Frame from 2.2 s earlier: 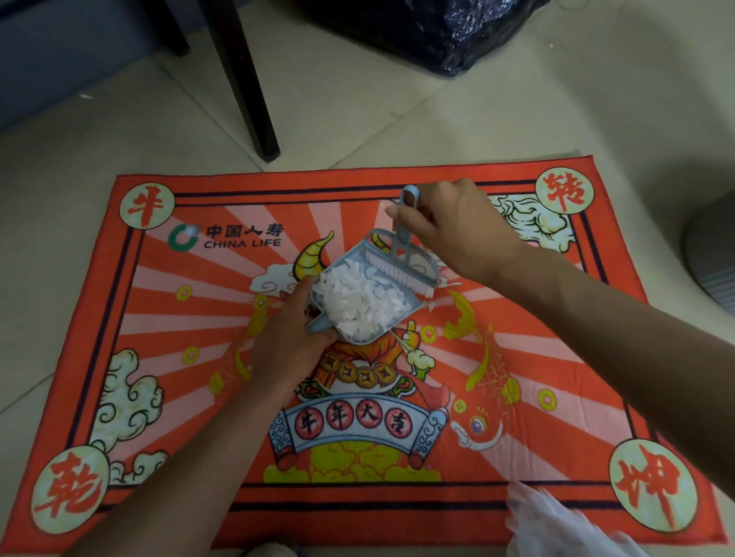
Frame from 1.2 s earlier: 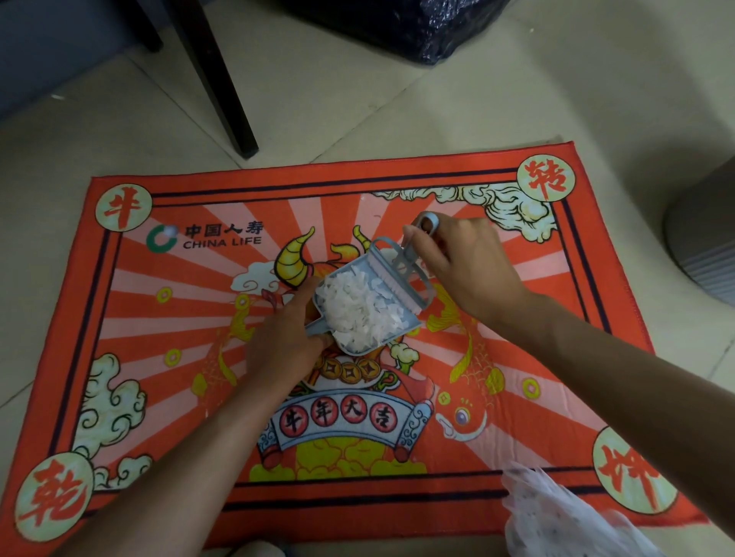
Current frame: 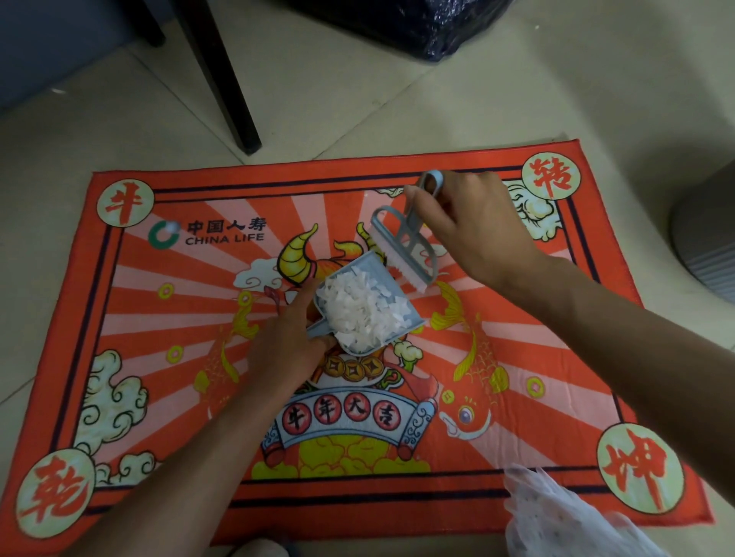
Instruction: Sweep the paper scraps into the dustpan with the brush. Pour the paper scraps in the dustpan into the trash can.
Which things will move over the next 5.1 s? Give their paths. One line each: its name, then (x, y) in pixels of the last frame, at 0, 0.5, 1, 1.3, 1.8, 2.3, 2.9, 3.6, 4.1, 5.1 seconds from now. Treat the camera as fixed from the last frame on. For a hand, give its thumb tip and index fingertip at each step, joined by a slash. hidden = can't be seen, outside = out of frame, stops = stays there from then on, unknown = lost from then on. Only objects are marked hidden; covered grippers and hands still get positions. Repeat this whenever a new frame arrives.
small blue dustpan: (366, 304) (364, 306) (366, 295) (383, 271) (482, 204) outside outside outside outside outside
small blue hand brush: (405, 242) (391, 273) (401, 257) (427, 226) (587, 125) hidden hidden hidden outside outside
pile of white paper scraps: (362, 309) (357, 310) (357, 302) (377, 274) (473, 208) outside outside outside outside hidden
left hand: (335, 335)/(313, 271) (334, 338)/(313, 272) (331, 329)/(312, 266) (350, 304)/(330, 236) (430, 240)/(416, 151) outside outside outside outside unknown
right hand: (409, 184)/(435, 215) (390, 227)/(419, 255) (399, 209)/(430, 239) (422, 171)/(456, 196) (588, 25)/(592, 78) unknown

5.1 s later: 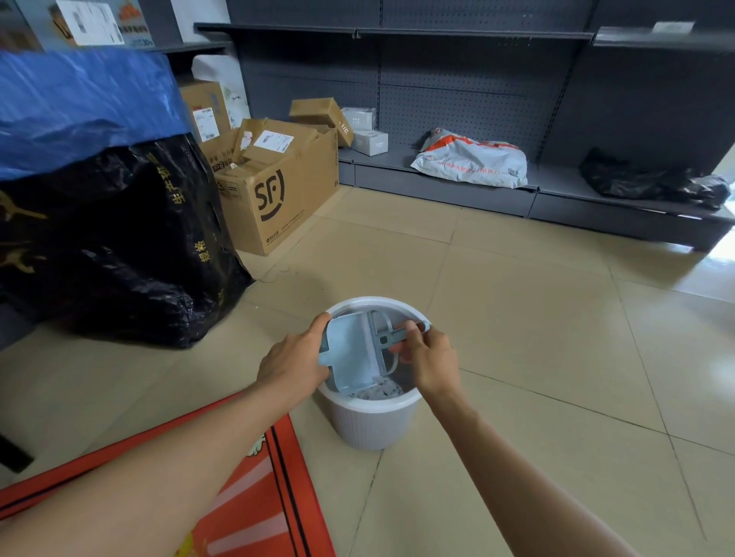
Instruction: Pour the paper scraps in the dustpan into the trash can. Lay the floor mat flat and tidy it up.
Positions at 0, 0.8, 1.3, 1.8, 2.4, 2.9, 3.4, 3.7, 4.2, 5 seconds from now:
small blue dustpan: (350, 351) (357, 344) (363, 336) (381, 397) outside outside outside outside stops
small blue hand brush: (382, 341) (408, 327) (383, 332) (403, 393) (439, 553) outside outside stops
left hand: (319, 367)/(333, 314) (332, 358)/(341, 299) (352, 356)/(343, 308) (386, 450)/(375, 398) outside/(397, 556) outside outside outside (353, 552)/(355, 552) outside
right hand: (412, 323)/(400, 343) (439, 319)/(417, 339) (397, 329)/(382, 338) (411, 480)/(402, 428) outside outside outside outside outside outside

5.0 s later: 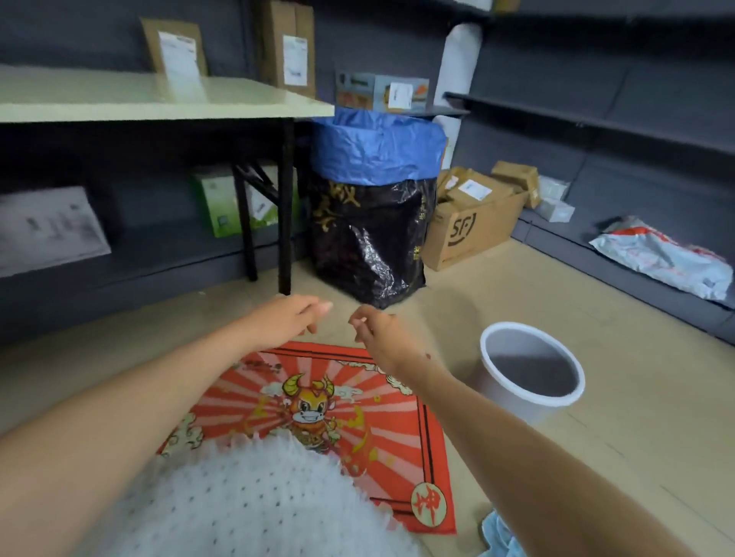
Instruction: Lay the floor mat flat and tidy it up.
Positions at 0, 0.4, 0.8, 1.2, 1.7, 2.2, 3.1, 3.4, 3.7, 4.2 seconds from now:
red floor mat with cartoon ox: (309, 419) (309, 419) (309, 419) (309, 419) (309, 419) (309, 419) (309, 419) (309, 419) (268, 447) (228, 465)
left hand: (331, 303)/(331, 314) (218, 306)/(219, 325) (195, 342)/(202, 342) (194, 378)/(203, 376) (199, 395)/(205, 392) (195, 403)/(192, 379) (166, 424)/(157, 392) (139, 450)/(122, 418) (105, 484)/(79, 452) (44, 548)/(5, 521)
right hand: (357, 318)/(352, 324) (249, 322)/(245, 325) (238, 343)/(228, 346) (256, 360)/(247, 363) (258, 394)/(252, 388) (235, 399)/(224, 380) (207, 412)/(190, 389) (183, 431)/(159, 407) (153, 459)/(124, 435) (101, 511)/(64, 492)

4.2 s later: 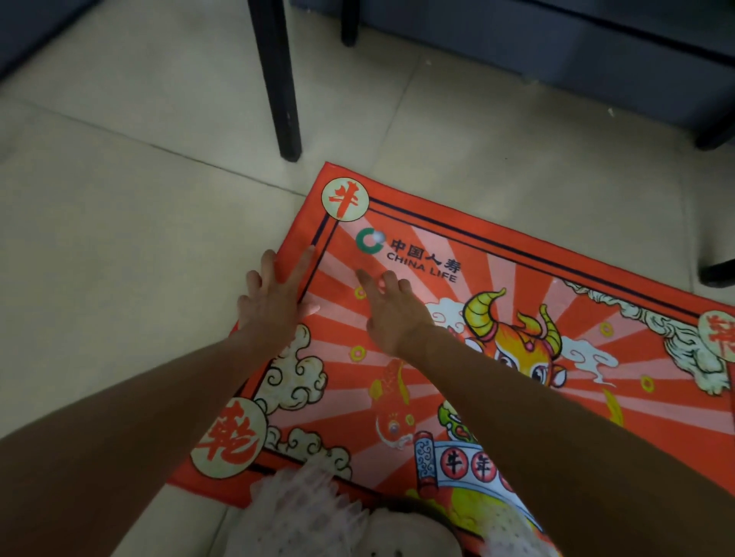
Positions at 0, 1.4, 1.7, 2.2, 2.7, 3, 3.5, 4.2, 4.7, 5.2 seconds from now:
red floor mat with cartoon ox: (505, 399) (469, 385) (462, 383) (457, 392) (463, 391) (465, 388) (462, 363) stops
left hand: (316, 302)/(307, 243) (305, 286)/(304, 245) (416, 281)/(422, 244) (502, 258)/(512, 225) (501, 253)/(522, 228) (501, 253)/(521, 227) (423, 258)/(422, 232) (320, 197)/(308, 171) (312, 193)/(307, 165) (307, 208)/(302, 178)
right hand: (375, 321)/(360, 262) (381, 309)/(366, 263) (454, 292)/(449, 251) (583, 263)/(577, 242) (572, 249)/(572, 239) (568, 244)/(572, 237) (526, 245)/(536, 223) (318, 216)/(321, 179) (312, 205)/(315, 172) (314, 207)/(312, 170)

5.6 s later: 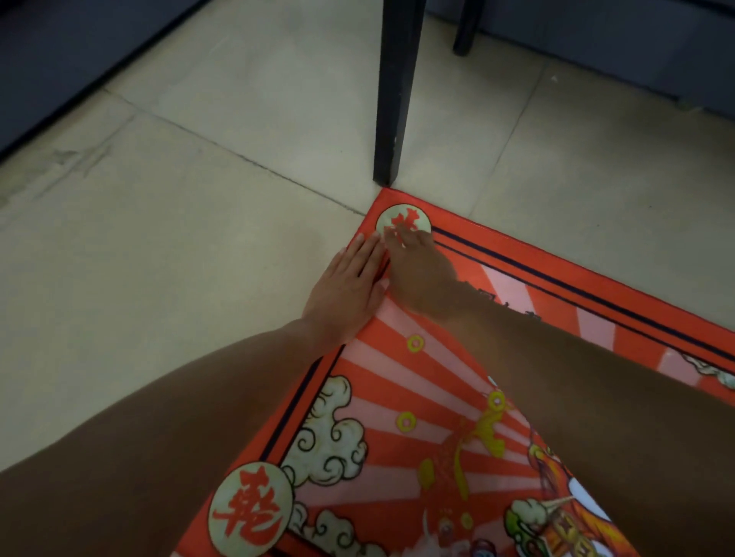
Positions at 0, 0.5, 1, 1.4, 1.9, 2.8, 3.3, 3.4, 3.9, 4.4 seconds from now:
left hand: (385, 278)/(380, 239) (341, 360)/(335, 313) (301, 435)/(294, 376) (281, 479)/(272, 417) (268, 522)/(260, 453) (277, 511)/(263, 446) (284, 494)/(273, 429) (285, 491)/(274, 427) (310, 432)/(298, 375) (318, 395)/(316, 358)
right hand: (388, 272)/(389, 221) (346, 325)/(344, 267) (314, 351)/(322, 299) (299, 362)/(321, 301) (280, 402)/(299, 342) (289, 395)/(297, 340) (295, 395)/(300, 340) (294, 395)/(299, 340) (349, 380)/(305, 337) (301, 300)/(317, 250)

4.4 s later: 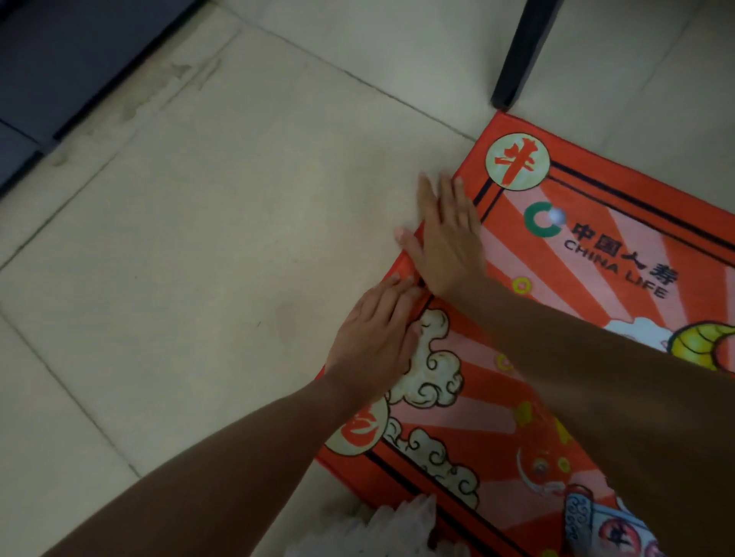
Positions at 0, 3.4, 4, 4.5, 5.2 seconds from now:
left hand: (418, 320)/(416, 285) (472, 343)/(494, 307) (433, 371)/(465, 343) (407, 403)/(447, 368) (397, 419)/(434, 382)
right hand: (403, 227)/(425, 176) (402, 207)/(410, 156) (378, 262)/(399, 209) (373, 288)/(392, 230) (379, 286)/(393, 230)

